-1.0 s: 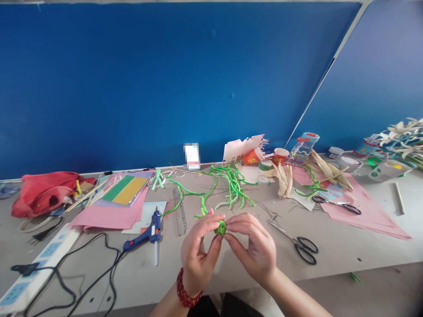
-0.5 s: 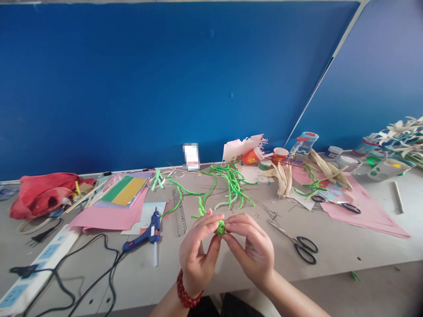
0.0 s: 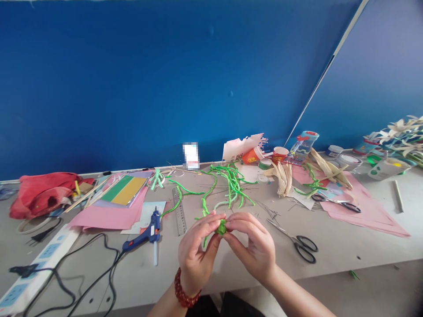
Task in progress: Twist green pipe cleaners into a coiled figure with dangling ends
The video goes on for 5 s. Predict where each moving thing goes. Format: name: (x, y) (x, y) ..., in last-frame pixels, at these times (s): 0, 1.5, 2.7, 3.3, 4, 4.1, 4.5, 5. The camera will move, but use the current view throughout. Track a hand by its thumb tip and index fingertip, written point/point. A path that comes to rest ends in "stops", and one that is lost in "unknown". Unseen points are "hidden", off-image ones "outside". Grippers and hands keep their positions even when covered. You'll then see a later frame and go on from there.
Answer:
green coiled pipe cleaner figure: (221, 227) (222, 218) (217, 210) (218, 210) (219, 211) (219, 211) (218, 209) (217, 208)
left hand: (216, 235)/(220, 224) (223, 228)/(221, 215) (220, 214)/(218, 224) (220, 215)/(218, 224) (220, 217)/(220, 225) (221, 217)/(220, 225) (218, 215)/(219, 216) (216, 215)/(215, 203)
right hand: (227, 233)/(225, 229) (231, 218)/(230, 216) (224, 206)/(218, 203) (226, 207)/(221, 206) (224, 207)/(219, 203) (224, 209)/(219, 205) (221, 209)/(218, 204) (219, 208)/(216, 201)

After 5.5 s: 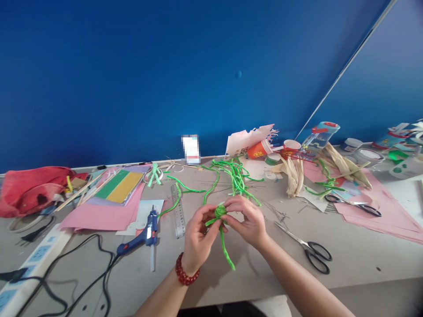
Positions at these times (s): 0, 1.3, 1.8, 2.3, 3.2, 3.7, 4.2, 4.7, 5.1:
green coiled pipe cleaner figure: (220, 214) (220, 216) (218, 219) (218, 221) (220, 224) (221, 221) stops
left hand: (220, 220)/(219, 209) (218, 222)/(218, 209) (214, 222)/(214, 213) (215, 223)/(217, 215) (217, 226)/(219, 219) (217, 226)/(212, 204) (216, 224)/(214, 207) (215, 224)/(214, 209) (216, 225)/(215, 211)
right hand: (224, 215)/(226, 214) (227, 215)/(230, 213) (224, 222)/(223, 214) (223, 225)/(224, 221) (226, 226)/(225, 223) (227, 228)/(223, 215) (225, 225)/(223, 217) stops

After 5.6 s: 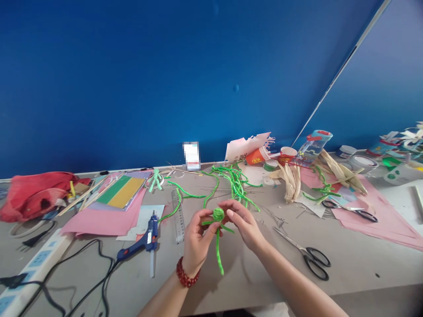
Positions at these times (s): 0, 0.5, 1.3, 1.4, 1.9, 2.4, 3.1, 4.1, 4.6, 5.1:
green coiled pipe cleaner figure: (218, 217) (216, 213) (214, 213) (214, 213) (213, 212) (215, 213) (212, 212) (211, 211) (210, 213) (210, 215)
right hand: (227, 211)/(220, 207) (221, 217)/(220, 204) (222, 215)/(221, 206) (221, 215)/(221, 206) (216, 224)/(219, 223) (216, 225)/(219, 223) (216, 225)/(216, 222) (218, 226)/(220, 220) (223, 223)/(217, 234) (220, 231)/(221, 228)

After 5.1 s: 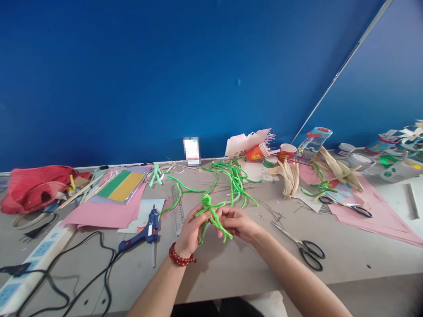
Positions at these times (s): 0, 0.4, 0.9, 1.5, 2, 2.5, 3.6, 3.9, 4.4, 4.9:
green coiled pipe cleaner figure: (210, 208) (209, 204) (211, 203) (209, 204) (213, 207) (214, 210) (212, 209) (215, 211) stops
left hand: (212, 212)/(213, 209) (211, 208)/(210, 214) (212, 208)/(210, 212) (211, 208)/(211, 211) (217, 212)/(214, 220) (219, 216)/(218, 224) (217, 212)/(215, 215) (219, 216)/(217, 218) stops
right hand: (219, 223)/(220, 221) (215, 222)/(217, 221) (213, 223)/(221, 226) (221, 215)/(223, 218) (222, 217)/(220, 208) (223, 216)/(219, 214) (230, 216)/(220, 216) (227, 218)/(221, 220) (226, 217)/(223, 220) (221, 216)/(228, 222)

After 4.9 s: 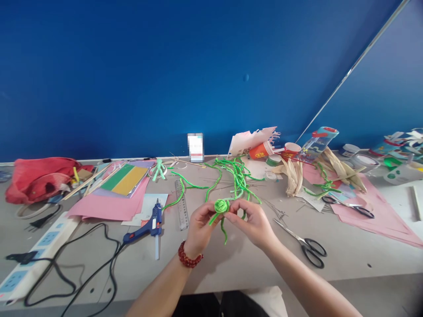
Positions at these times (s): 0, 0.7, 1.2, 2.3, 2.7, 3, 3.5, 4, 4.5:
green coiled pipe cleaner figure: (221, 210) (220, 207) (220, 209) (216, 205) (214, 205) (214, 205) (216, 208) (214, 206) (213, 205)
left hand: (224, 214)/(222, 214) (222, 211)/(221, 214) (223, 214)/(221, 212) (219, 210)/(216, 211) (219, 209)/(217, 209) (219, 210)/(215, 208) (219, 213)/(219, 211) (218, 212)/(217, 210) (218, 211)/(216, 208)
right hand: (227, 211)/(233, 218) (231, 209)/(221, 214) (232, 214)/(224, 213) (224, 219)/(220, 211) (224, 212)/(220, 209) (222, 213)/(218, 208) (224, 213)/(226, 212) (227, 206)/(224, 210) (226, 208)/(218, 212)

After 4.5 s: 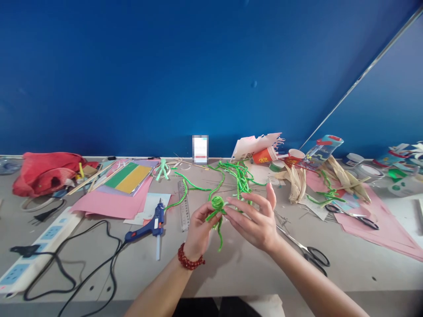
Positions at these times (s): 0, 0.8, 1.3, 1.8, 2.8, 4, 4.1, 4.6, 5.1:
right hand: (231, 211)/(223, 214) (227, 212)/(226, 212) (226, 213)/(227, 214) (230, 213)/(231, 195) (246, 207)/(251, 215) (226, 207)/(226, 211) (226, 208)/(226, 212) (225, 211)/(228, 217) (226, 209)/(226, 212)

